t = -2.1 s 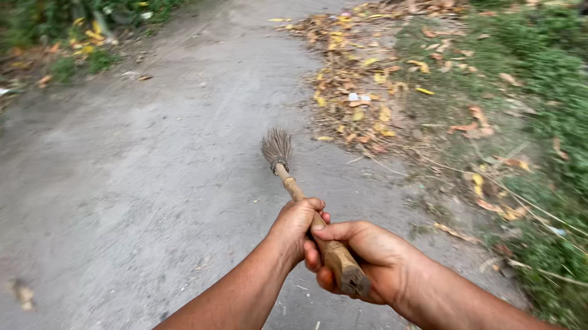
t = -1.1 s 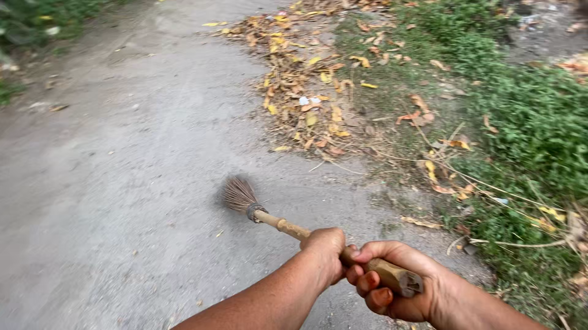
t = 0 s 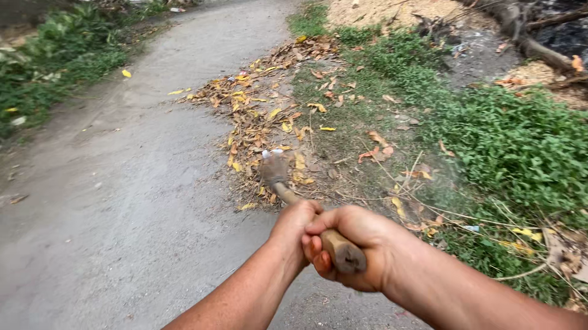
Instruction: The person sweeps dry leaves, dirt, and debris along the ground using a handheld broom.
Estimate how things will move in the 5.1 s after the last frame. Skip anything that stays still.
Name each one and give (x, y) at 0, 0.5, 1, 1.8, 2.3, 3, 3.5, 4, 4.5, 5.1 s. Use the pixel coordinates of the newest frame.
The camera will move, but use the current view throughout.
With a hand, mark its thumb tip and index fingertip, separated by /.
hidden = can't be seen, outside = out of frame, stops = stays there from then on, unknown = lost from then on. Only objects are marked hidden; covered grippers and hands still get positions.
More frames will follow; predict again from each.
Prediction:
bamboo-handled stick broom: (294, 200) (192, 206) (259, 189) (282, 160) (203, 215) (373, 207) (263, 166) (177, 179) (276, 174) (282, 155)
pile of dry leaves and twigs: (265, 136) (265, 136) (233, 124) (229, 117) (220, 117) (235, 119) (214, 118) (214, 118) (231, 118) (249, 122)
crumpled white paper scrap: (272, 152) (272, 152) (272, 152) (278, 135) (276, 129) stops
left hand: (318, 207)/(323, 212) (226, 212)/(230, 213) (293, 200)/(296, 204) (303, 168)/(306, 173) (238, 219)/(244, 221) (401, 224)/(402, 235) (294, 174)/(301, 184) (209, 176)/(213, 183) (308, 182)/(312, 186) (297, 167)/(298, 174)
right hand: (308, 225)/(309, 231) (216, 211)/(218, 212) (272, 201)/(271, 207) (269, 176)/(272, 178) (231, 216)/(233, 221) (384, 235)/(383, 239) (267, 184)/(266, 189) (199, 174)/(200, 181) (287, 173)/(287, 179) (266, 164)/(261, 171)

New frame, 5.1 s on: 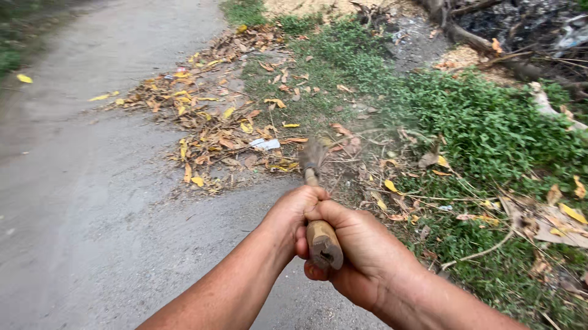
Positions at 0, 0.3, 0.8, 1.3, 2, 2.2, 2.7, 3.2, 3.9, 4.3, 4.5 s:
bamboo-handled stick broom: (313, 185) (216, 203) (169, 198) (271, 159) (162, 175) (199, 178) (300, 126) (219, 125) (145, 172) (220, 149) (250, 125)
pile of dry leaves and twigs: (234, 133) (215, 121) (215, 121) (207, 115) (208, 98) (208, 98) (240, 83) (246, 126) (246, 126) (198, 103) (212, 101)
crumpled white paper scrap: (265, 144) (265, 144) (265, 144) (265, 144) (265, 144) (265, 144) (271, 119) (279, 136) (279, 136) (279, 136) (279, 130)
left hand: (325, 194)/(326, 202) (245, 201)/(250, 205) (209, 194)/(213, 198) (291, 171)/(295, 176) (197, 171)/(198, 173) (230, 178)/(232, 179) (303, 142)/(310, 141) (236, 136)/(240, 140) (178, 172)/(180, 178) (254, 156)/(254, 162) (272, 135)/(272, 142)
right hand: (311, 209)/(305, 221) (239, 210)/(235, 218) (204, 197)/(204, 202) (248, 170)/(249, 169) (195, 168)/(193, 171) (224, 170)/(223, 174) (274, 132)/(273, 136) (217, 138)/(214, 145) (161, 167)/(161, 172) (231, 148)/(231, 153) (236, 127)/(238, 129)

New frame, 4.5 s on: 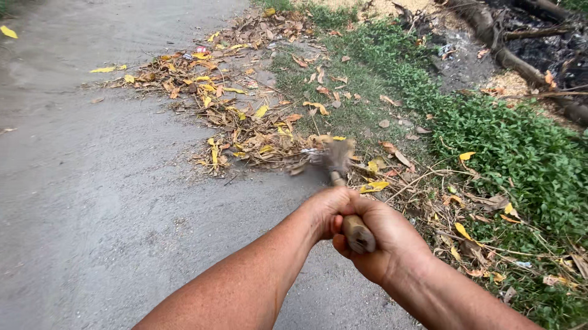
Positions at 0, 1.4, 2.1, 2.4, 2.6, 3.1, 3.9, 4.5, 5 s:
bamboo-handled stick broom: (341, 186) (163, 212) (389, 128) (342, 124) (276, 127) (227, 161) (268, 116) (199, 147) (270, 122)
pile of dry leaves and twigs: (276, 138) (232, 127) (308, 116) (293, 114) (278, 108) (278, 108) (263, 96) (254, 93) (259, 97)
crumpled white paper scrap: (313, 152) (344, 153) stops
left hand: (356, 194)/(356, 204) (204, 205)/(207, 207) (389, 144)/(387, 152) (349, 140)/(347, 145) (292, 139)/(293, 143) (260, 169)/(261, 170) (286, 132)/(288, 139) (229, 149)/(230, 153) (275, 133)/(273, 139)
right hand: (342, 204)/(340, 203) (206, 209)/(204, 213) (369, 141)/(366, 140) (336, 144)/(331, 148) (289, 144)/(284, 145) (271, 160)/(267, 167) (261, 126)/(261, 131) (227, 143)/(227, 147) (251, 131)/(250, 133)

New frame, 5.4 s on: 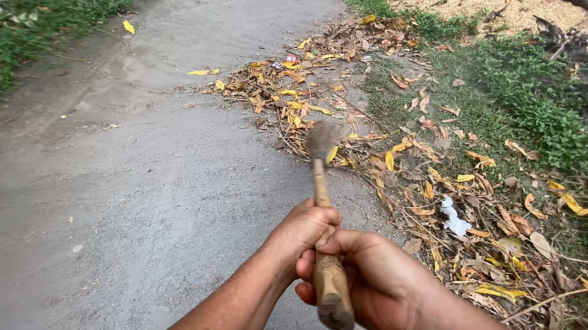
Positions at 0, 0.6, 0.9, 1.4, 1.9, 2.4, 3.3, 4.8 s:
bamboo-handled stick broom: (322, 199) (322, 183) (401, 177) (372, 151) (300, 158) (384, 125) (257, 126) (300, 96)
pile of dry leaves and twigs: (372, 142) (372, 142) (402, 129) (419, 122) (373, 96) (368, 94) (362, 74) (362, 74)
left hand: (340, 216)/(339, 214) (350, 191)/(349, 195) (404, 196)/(401, 201) (366, 173)/(361, 181) (330, 170)/(328, 175) (386, 148)/(386, 150) (281, 131)/(282, 134) (313, 111)/(313, 116)
right hand: (324, 233)/(310, 241) (361, 198)/(355, 202) (399, 199)/(393, 199) (342, 172)/(331, 173) (344, 165)/(339, 172) (357, 137)/(352, 138) (286, 125)/(282, 131) (308, 102)/(302, 108)

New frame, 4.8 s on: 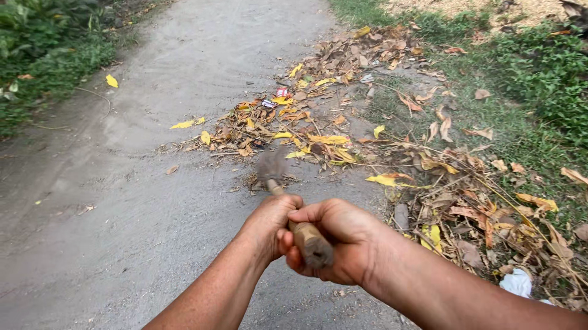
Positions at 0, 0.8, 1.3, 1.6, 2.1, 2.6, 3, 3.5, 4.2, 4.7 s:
bamboo-handled stick broom: (279, 193) (322, 183) (272, 166) (189, 178) (175, 181) (295, 166) (302, 151) (189, 147) (234, 162) (307, 139)
pile of dry leaves and twigs: (386, 156) (348, 142) (284, 130) (284, 130) (284, 130) (311, 127) (324, 127) (290, 110) (286, 110) (318, 109)
left hand: (301, 203)/(303, 206) (351, 196)/(356, 201) (299, 186)/(304, 194) (230, 180)/(225, 185) (215, 179)/(217, 182) (313, 179)/(315, 187) (315, 169)/(317, 178) (215, 154)/(218, 157) (260, 172)/(240, 177) (327, 152)/(326, 158)
right hand: (290, 217)/(283, 227) (337, 197)/(333, 201) (267, 191)/(265, 207) (209, 187)/(212, 195) (196, 178)/(198, 181) (284, 174)/(281, 177) (284, 164)/(280, 169) (206, 157)/(207, 161) (258, 171)/(257, 176) (307, 146)/(308, 150)

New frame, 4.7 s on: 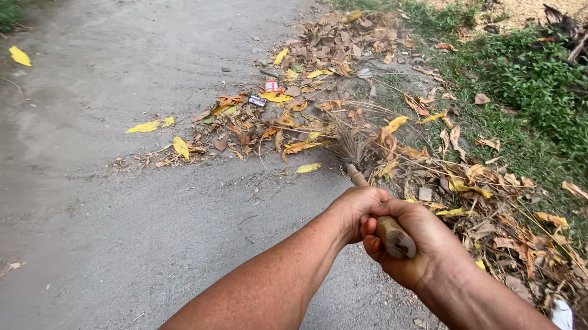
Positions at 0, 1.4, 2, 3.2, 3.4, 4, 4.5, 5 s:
bamboo-handled stick broom: (361, 184) (290, 182) (316, 225) (113, 153) (79, 153) (221, 165) (206, 143) (304, 168)
pile of dry leaves and twigs: (381, 142) (396, 141) (396, 141) (396, 141) (396, 141) (262, 113) (270, 96) (340, 109)
left hand: (385, 199)/(384, 208) (312, 187)/(315, 192) (351, 230)/(333, 233) (151, 153)/(156, 157) (120, 151)/(131, 160) (252, 179)/(252, 179) (241, 152)/(230, 156) (335, 188)/(333, 189)
right hand: (375, 207)/(373, 209) (321, 218)/(321, 223) (387, 256)/(384, 277) (132, 179)/(142, 180) (89, 170)/(100, 169) (217, 190)/(223, 192) (215, 175)/(222, 177) (319, 188)/(325, 193)

